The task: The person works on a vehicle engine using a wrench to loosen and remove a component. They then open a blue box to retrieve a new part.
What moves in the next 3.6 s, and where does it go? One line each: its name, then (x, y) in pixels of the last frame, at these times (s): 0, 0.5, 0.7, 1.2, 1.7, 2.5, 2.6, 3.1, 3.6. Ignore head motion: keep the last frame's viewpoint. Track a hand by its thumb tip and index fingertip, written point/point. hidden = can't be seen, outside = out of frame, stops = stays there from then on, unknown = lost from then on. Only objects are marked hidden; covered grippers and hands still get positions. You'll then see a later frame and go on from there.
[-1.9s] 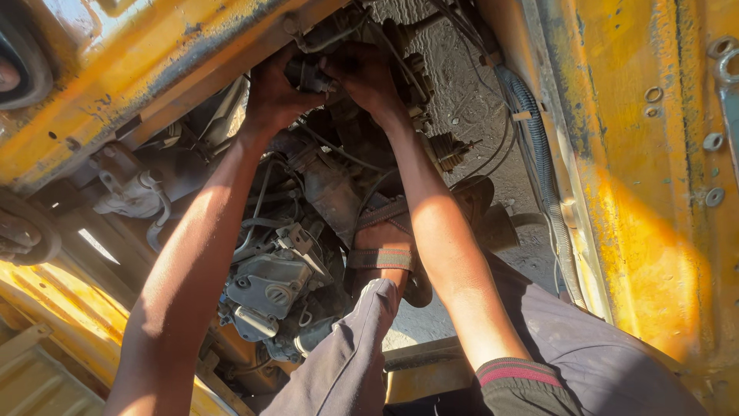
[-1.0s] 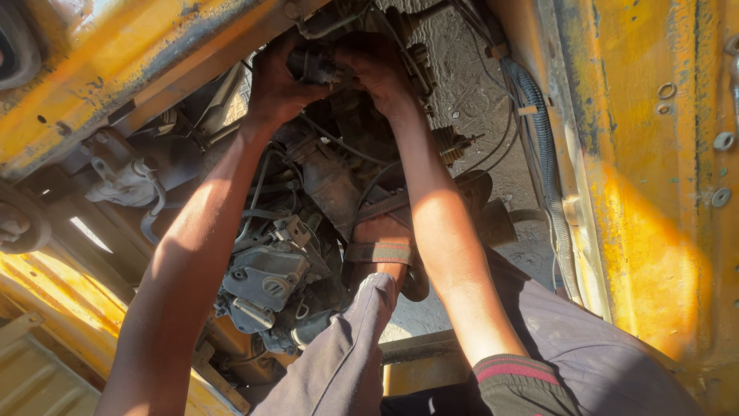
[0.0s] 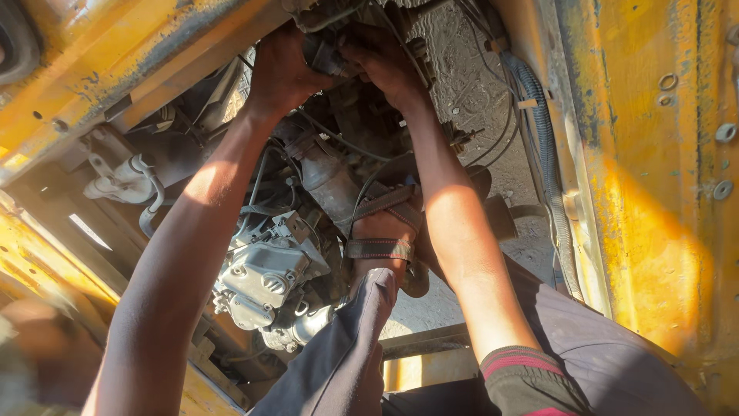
grey metal solenoid switch: (327, 54) (320, 55) (314, 58) (321, 60) (323, 55) (324, 55) (325, 57) (326, 97) (352, 151)
left hand: (332, 81)/(321, 22) (332, 83)/(307, 19) (330, 87)/(303, 20) (328, 87)/(316, 29) (332, 85)/(320, 24) (335, 83)/(318, 18) (335, 84)/(319, 19) (335, 127)/(332, 66) (357, 172)/(379, 107)
right hand: (337, 40)/(334, 42) (331, 54)/(333, 52) (328, 56)/(326, 51) (335, 55)/(328, 45) (344, 56)/(341, 54) (344, 51)/(349, 58) (349, 49)/(354, 56) (386, 64)/(379, 62) (500, 150)/(496, 110)

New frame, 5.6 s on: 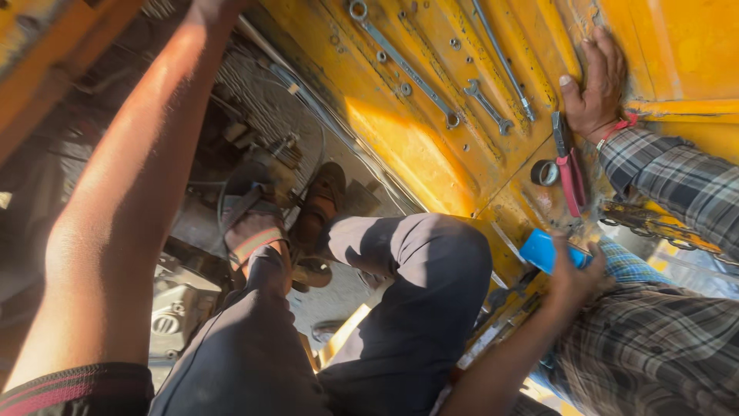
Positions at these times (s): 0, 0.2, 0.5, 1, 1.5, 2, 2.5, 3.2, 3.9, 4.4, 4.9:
blue and purple cardboard box: (554, 254) (545, 248) (536, 181) (273, 147) (272, 167) (301, 167) (331, 186) (350, 164) (362, 154) (368, 184) (364, 168)
right hand: (561, 78)/(584, 39) (557, 75)/(581, 40) (544, 69)/(566, 33) (268, 175)/(271, 122) (294, 179)/(260, 104) (296, 198)/(282, 132) (327, 255)/(286, 116) (295, 225)/(296, 135) (285, 216)/(297, 147) (307, 239)/(330, 139) (303, 226)/(326, 138)

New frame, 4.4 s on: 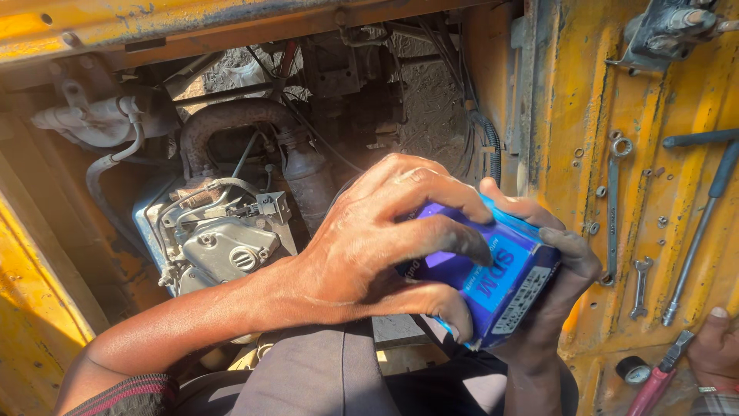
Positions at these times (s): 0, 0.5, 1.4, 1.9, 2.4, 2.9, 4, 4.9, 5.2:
blue and purple cardboard box: (485, 268) (488, 252) (491, 249) (487, 259) (476, 247) (470, 228) (484, 227) (476, 239) (474, 246)
left hand: (462, 330)/(470, 260) (455, 325)/(457, 277) (468, 308)/(480, 274) (463, 319)/(474, 287) (454, 287)/(459, 252) (447, 255)/(457, 223) (466, 240)/(482, 202) (460, 280)/(459, 244) (458, 278)/(465, 250)
right hand: (440, 298)/(542, 246) (442, 284)/(542, 243) (430, 297)/(555, 255) (448, 296)/(547, 248) (436, 283)/(529, 220) (447, 252)/(522, 188) (429, 285)/(539, 195) (441, 285)/(531, 201) (445, 298)/(529, 202)

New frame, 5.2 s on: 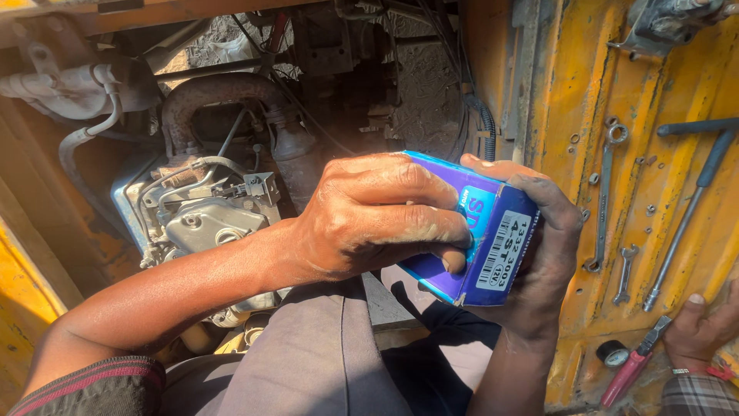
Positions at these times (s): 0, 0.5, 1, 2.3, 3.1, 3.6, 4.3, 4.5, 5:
blue and purple cardboard box: (470, 229) (474, 228) (476, 226) (488, 219) (451, 212) (434, 174) (415, 151) (404, 155) (411, 162)
left hand: (453, 261)/(461, 233) (463, 271)/(465, 232) (461, 255)/(469, 229) (459, 243)/(484, 202) (396, 282)/(455, 112) (435, 204)/(421, 100) (426, 190)/(379, 98) (421, 190)/(376, 96) (423, 187)/(382, 101)
right hand: (438, 282)/(527, 185) (439, 275)/(525, 190) (438, 269)/(530, 193) (431, 275)/(535, 188) (438, 269)/(541, 185) (435, 228)/(491, 191) (436, 200)/(458, 173) (426, 200)/(439, 181) (444, 188)/(464, 176)

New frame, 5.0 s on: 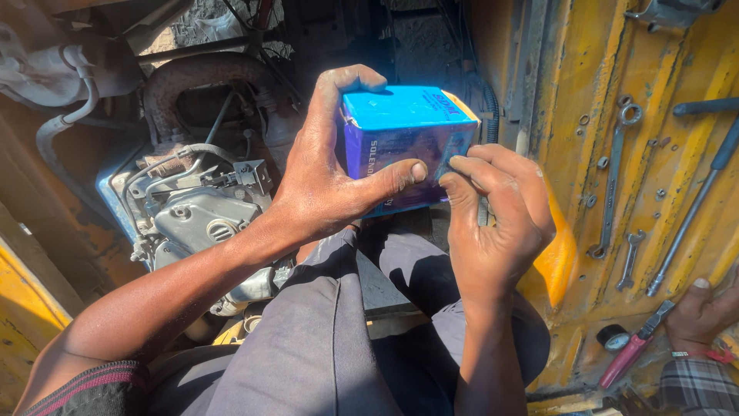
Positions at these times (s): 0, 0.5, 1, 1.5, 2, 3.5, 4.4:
blue and purple cardboard box: (408, 148) (406, 144) (410, 148) (416, 140) (413, 145) (418, 159) (427, 152)
left hand: (421, 176)/(376, 82) (424, 175)/(370, 93) (424, 173)/(377, 84) (434, 177)/(380, 88) (429, 175)/(385, 83) (431, 179)/(392, 94) (442, 177)/(404, 83)
right hand: (443, 175)/(465, 163) (446, 175)/(450, 166) (444, 176)/(494, 164) (455, 176)/(483, 160) (446, 175)/(482, 167) (450, 182)/(473, 180) (455, 178)/(469, 173)

